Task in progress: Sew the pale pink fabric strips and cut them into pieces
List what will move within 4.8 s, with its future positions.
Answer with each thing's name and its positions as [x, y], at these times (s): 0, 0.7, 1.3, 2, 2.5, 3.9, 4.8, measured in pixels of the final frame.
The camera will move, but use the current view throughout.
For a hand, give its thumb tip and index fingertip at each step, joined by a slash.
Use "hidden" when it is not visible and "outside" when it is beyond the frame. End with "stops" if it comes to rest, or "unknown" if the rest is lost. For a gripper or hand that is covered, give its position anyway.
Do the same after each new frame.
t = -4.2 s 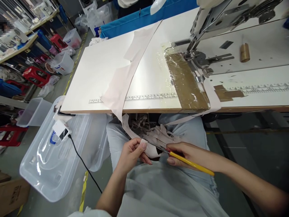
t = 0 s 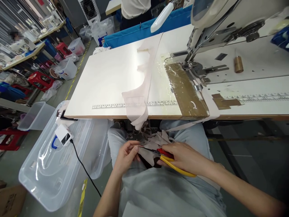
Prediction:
scissors with yellow and red handles: [164, 157] [187, 149] [161, 135] [159, 141] [168, 144] [173, 159] [168, 157]
long pale pink sewn fabric strip: [139, 96] [140, 98] [138, 103] [138, 108] [139, 104] [121, 94] [122, 94]
left hand: [138, 144]/[138, 144] [143, 132]/[144, 136] [139, 139]/[142, 142] [139, 142]/[141, 145] [125, 151]/[125, 151] [147, 148]/[146, 153] [147, 148]/[147, 155]
right hand: [157, 160]/[172, 158] [169, 149]/[168, 145] [143, 136]/[150, 132] [142, 140]/[149, 137] [152, 141]/[157, 141] [164, 166]/[178, 162] [159, 161]/[176, 159]

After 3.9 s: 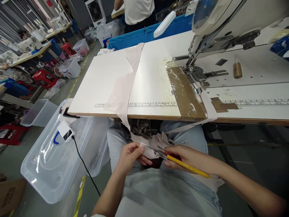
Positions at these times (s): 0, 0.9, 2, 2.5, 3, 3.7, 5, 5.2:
scissors with yellow and red handles: [171, 158] [166, 157] hidden hidden [164, 149] [159, 148] [178, 150] [177, 146]
long pale pink sewn fabric strip: [124, 93] [124, 94] [133, 97] [135, 98] [136, 97] [137, 97] [137, 97] [144, 109]
left hand: [146, 146]/[145, 151] [147, 146]/[146, 153] [129, 103]/[128, 111] [137, 143]/[139, 145] [138, 141]/[137, 145] [138, 140]/[137, 145] [142, 128]/[140, 133] [141, 149]/[140, 154]
right hand: [162, 164]/[176, 161] [157, 160]/[174, 158] unknown

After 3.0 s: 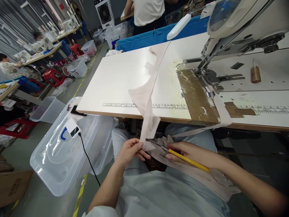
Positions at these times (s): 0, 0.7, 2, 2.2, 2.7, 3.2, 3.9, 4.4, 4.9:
scissors with yellow and red handles: [173, 153] [167, 150] [188, 154] [187, 149] [143, 141] [154, 131] [165, 131] [164, 133] [167, 134]
long pale pink sewn fabric strip: [144, 98] [146, 98] [146, 98] [153, 110] [143, 115] [150, 107] [165, 109] [166, 109] [169, 110]
left hand: [146, 141]/[144, 146] [146, 141]/[144, 146] [151, 129]/[148, 134] [150, 150]/[147, 155] [136, 158]/[132, 163] [126, 145]/[126, 149] [127, 135]/[130, 138] [127, 135]/[129, 137] [123, 139]/[125, 139]
right hand: [164, 155]/[177, 157] [157, 153]/[171, 152] [173, 146]/[173, 144] [167, 143]/[164, 136] [144, 141]/[143, 139] [143, 136]/[150, 134] [152, 139]/[159, 136] stops

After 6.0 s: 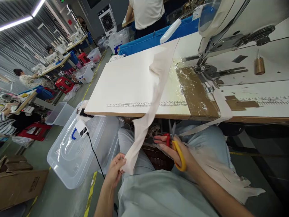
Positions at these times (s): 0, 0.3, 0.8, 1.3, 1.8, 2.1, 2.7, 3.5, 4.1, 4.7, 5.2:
scissors with yellow and red handles: [174, 146] [155, 143] [161, 145] [163, 146] [162, 146] [168, 161] [204, 170] [183, 159] [180, 159] hidden hidden
long pale pink sewn fabric strip: [153, 108] [147, 110] [148, 111] [149, 112] [149, 111] [146, 107] [140, 97] [139, 99] [139, 98] [141, 93] [145, 98]
left hand: [126, 158]/[125, 160] [128, 169]/[130, 168] stops
right hand: [161, 142]/[164, 141] [142, 143]/[140, 140] [146, 143]/[151, 142] [148, 143]/[153, 142] [147, 143]/[152, 142] [157, 155]/[162, 156] [189, 171]/[203, 175] [174, 162]/[191, 162] [171, 159]/[188, 161] unknown

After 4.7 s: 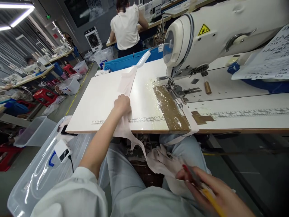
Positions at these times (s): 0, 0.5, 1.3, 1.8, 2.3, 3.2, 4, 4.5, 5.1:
scissors with yellow and red handles: hidden hidden [159, 167] [156, 165] [153, 165] [170, 176] [172, 170] [167, 170] [166, 170]
long pale pink sewn fabric strip: [124, 108] [127, 116] [126, 116] [127, 116] [126, 114] [122, 118] [114, 116] stops
left hand: [128, 106]/[128, 102] [124, 126]/[124, 131] [135, 158]/[136, 163] [134, 160]/[135, 164] [135, 161]/[136, 165] [119, 154]/[117, 159] [147, 159]/[146, 165] [143, 158]/[143, 165] [143, 158]/[143, 165]

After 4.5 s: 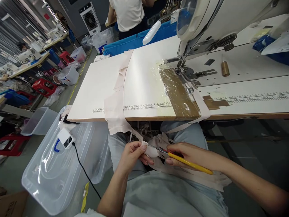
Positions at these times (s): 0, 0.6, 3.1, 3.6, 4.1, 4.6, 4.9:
scissors with yellow and red handles: [173, 156] [171, 156] hidden hidden hidden [164, 157] [163, 158]
long pale pink sewn fabric strip: [116, 102] [116, 103] [116, 98] [130, 104] [133, 104] stops
left hand: [148, 144]/[147, 151] [147, 145]/[147, 152] [120, 99]/[121, 96] [126, 129]/[127, 132] [140, 151]/[140, 154] [142, 151]/[141, 155] [142, 151]/[141, 156]

